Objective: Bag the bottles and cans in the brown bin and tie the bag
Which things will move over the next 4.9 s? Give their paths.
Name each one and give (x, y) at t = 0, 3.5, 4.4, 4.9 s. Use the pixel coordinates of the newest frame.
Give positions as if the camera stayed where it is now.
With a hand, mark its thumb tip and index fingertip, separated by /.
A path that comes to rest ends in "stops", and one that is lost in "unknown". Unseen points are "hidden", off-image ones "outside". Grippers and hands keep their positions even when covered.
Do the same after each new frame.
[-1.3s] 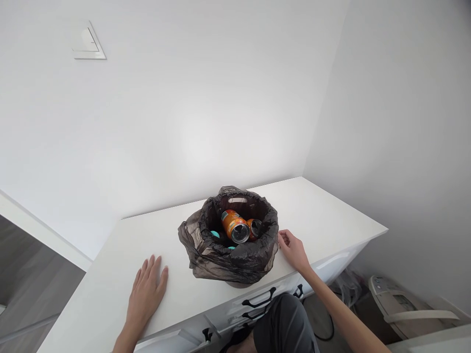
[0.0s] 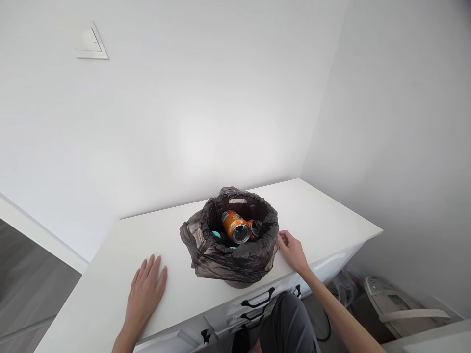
dark trash bag with bottles and cans: (232, 236) (248, 225) (251, 229) (246, 218)
left hand: (164, 272)/(159, 258) (263, 236)/(261, 210) (249, 221)/(256, 231) unknown
right hand: (277, 235)/(276, 239) (226, 205)/(228, 203) (265, 222)/(258, 235) (281, 163)/(262, 189)

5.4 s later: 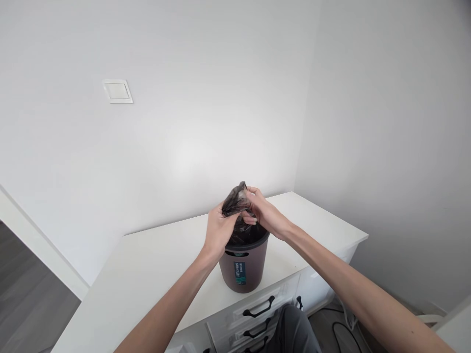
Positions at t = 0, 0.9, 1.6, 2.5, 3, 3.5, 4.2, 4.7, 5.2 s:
dark trash bag with bottles and cans: (241, 221) (243, 221) (242, 228) (239, 225) (237, 227) (234, 226) (264, 216) (283, 209) (286, 222)
left hand: (244, 211)/(246, 212) (235, 207)/(238, 215) (238, 212)/(239, 221) (237, 198)/(241, 205) (216, 199)/(219, 206) (223, 199)/(228, 204) (197, 243)/(198, 249) (196, 259)/(198, 263) (197, 259)/(198, 263)
right hand: (245, 189)/(243, 197) (240, 198)/(232, 212) (247, 216)/(248, 220) (252, 219)/(244, 209) (265, 234)/(260, 229) (235, 225)/(236, 226) unknown

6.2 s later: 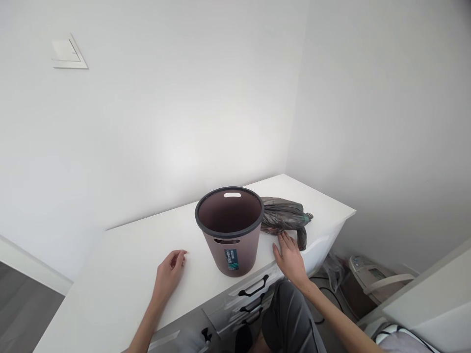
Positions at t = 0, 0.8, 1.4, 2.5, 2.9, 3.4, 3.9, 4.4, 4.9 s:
brown plastic bin: (230, 231) (230, 231) (230, 231) (230, 231) (230, 231) (230, 231) (203, 242) stops
left hand: (183, 252)/(187, 256) (183, 255)/(186, 258) (183, 266)/(187, 268) stops
right hand: (275, 245)/(276, 234) (290, 221)/(283, 227) (280, 232)/(279, 241) (261, 256)/(256, 245) (258, 256)/(254, 246) (252, 256)/(248, 245) (241, 253)/(237, 242) (236, 230)/(234, 228) (239, 236)/(234, 233)

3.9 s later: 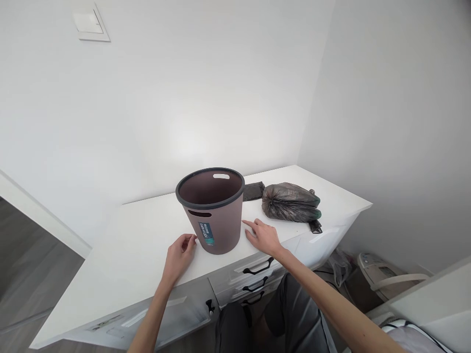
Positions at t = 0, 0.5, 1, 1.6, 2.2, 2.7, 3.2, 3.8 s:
empty dark trash bag: (253, 191) (253, 191) (252, 197) (260, 230) (258, 254) (240, 272) (240, 289) (232, 291)
left hand: (196, 236)/(197, 240) (195, 235)/(197, 241) (195, 235)/(197, 240) (194, 237)/(195, 242) (187, 249)/(191, 253) (201, 265)/(207, 260) (223, 264)/(213, 278) (199, 270)/(200, 273)
right hand: (247, 231)/(243, 221) (242, 210)/(240, 210) (245, 216)/(241, 213) (268, 233)/(271, 230) (265, 238)/(267, 238) (250, 244)/(253, 248) (250, 243)/(250, 232) (259, 239)/(260, 245)

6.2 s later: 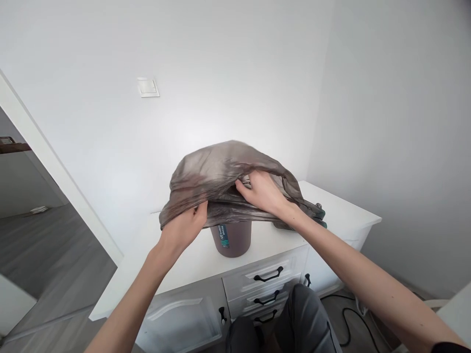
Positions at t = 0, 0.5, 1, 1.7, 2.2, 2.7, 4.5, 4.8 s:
brown plastic bin: (232, 233) (232, 233) (232, 233) (232, 233) (232, 233) (228, 226) hidden (278, 181)
empty dark trash bag: (227, 183) (222, 203) (226, 196) (230, 209) (230, 208) (230, 212) hidden (279, 176)
left hand: (206, 194)/(202, 204) (202, 203)/(203, 190) (212, 206)/(216, 198) (203, 232)/(206, 240) (199, 200)/(213, 203) (205, 218)/(204, 206) (207, 251)/(207, 241) (207, 252)/(208, 240)
right hand: (237, 179)/(237, 179) (214, 201)/(220, 201) (226, 198)/(225, 199) (248, 187)/(239, 198) (247, 187)/(237, 200) (253, 207)/(256, 188) unknown

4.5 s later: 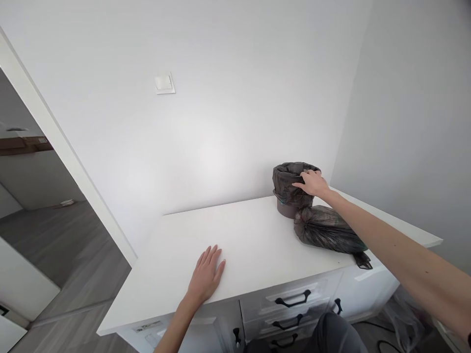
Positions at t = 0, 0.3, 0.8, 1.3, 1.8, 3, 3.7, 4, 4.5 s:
dark trash bag with bottles and cans: (328, 230) (328, 230) (328, 230) (328, 230) (328, 230) (328, 230) (282, 229) (269, 236) (279, 243)
left hand: (224, 262)/(223, 250) (223, 263)/(224, 248) (224, 260)/(224, 246) (226, 256)/(225, 243) (226, 256)/(225, 244) (224, 257)/(225, 246) (226, 259)/(225, 247) (228, 259)/(229, 249) (273, 263)/(285, 251)

